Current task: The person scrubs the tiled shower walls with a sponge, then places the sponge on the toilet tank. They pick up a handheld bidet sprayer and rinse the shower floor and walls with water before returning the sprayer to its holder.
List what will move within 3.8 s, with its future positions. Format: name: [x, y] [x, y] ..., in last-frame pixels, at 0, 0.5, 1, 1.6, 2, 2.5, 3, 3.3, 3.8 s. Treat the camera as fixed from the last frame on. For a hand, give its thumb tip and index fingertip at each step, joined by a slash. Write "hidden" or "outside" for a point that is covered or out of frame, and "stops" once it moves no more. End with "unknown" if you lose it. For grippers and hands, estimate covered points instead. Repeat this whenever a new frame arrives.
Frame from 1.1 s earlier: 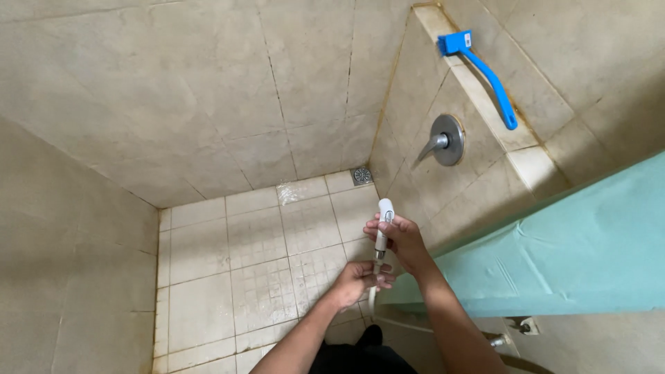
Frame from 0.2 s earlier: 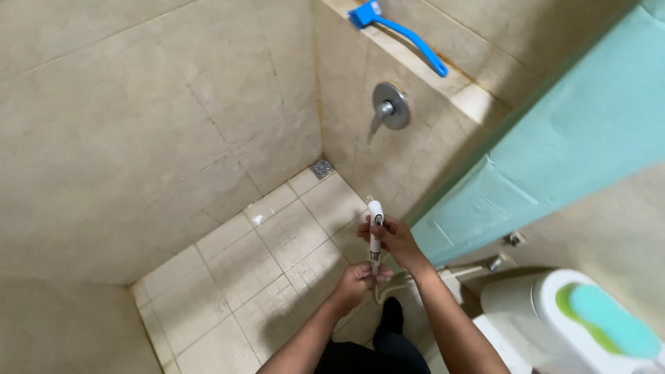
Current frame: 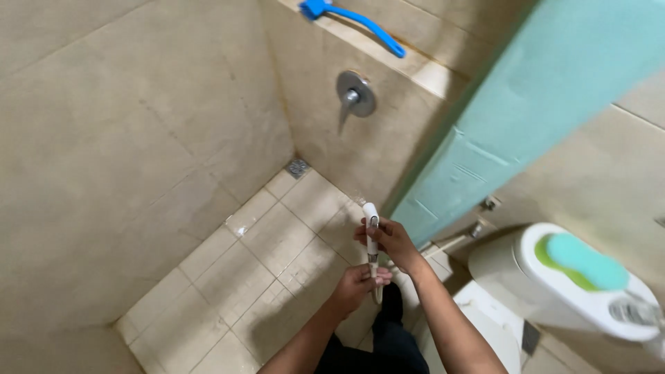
white handheld bidet sprayer: [372, 225] [367, 232] [299, 251] [286, 248] [345, 202] [423, 199] [493, 232] [519, 231] [549, 218]
left hand: [380, 279]/[385, 272] [378, 288]/[384, 280] [337, 292]/[338, 282] [327, 284]/[329, 277] [366, 248]/[371, 244] [422, 248]/[429, 243] [483, 279]/[488, 278] [505, 278]/[509, 277] [531, 257]/[535, 254]
right hand: [369, 227]/[361, 225] [364, 233]/[357, 232] [294, 256]/[290, 259] [283, 258]/[273, 255] [345, 214]/[332, 201] [424, 212]/[413, 192] [503, 243]/[491, 219] [538, 240]/[517, 219] [575, 225]/[553, 208]

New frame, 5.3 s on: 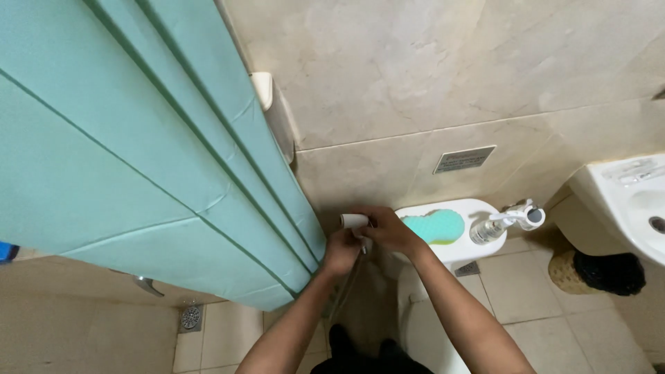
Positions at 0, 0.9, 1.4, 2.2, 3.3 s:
left hand: [361, 238]/[363, 229] [354, 239]/[348, 236] [347, 238]/[343, 229] [347, 234]/[345, 229] [352, 233]/[348, 231]

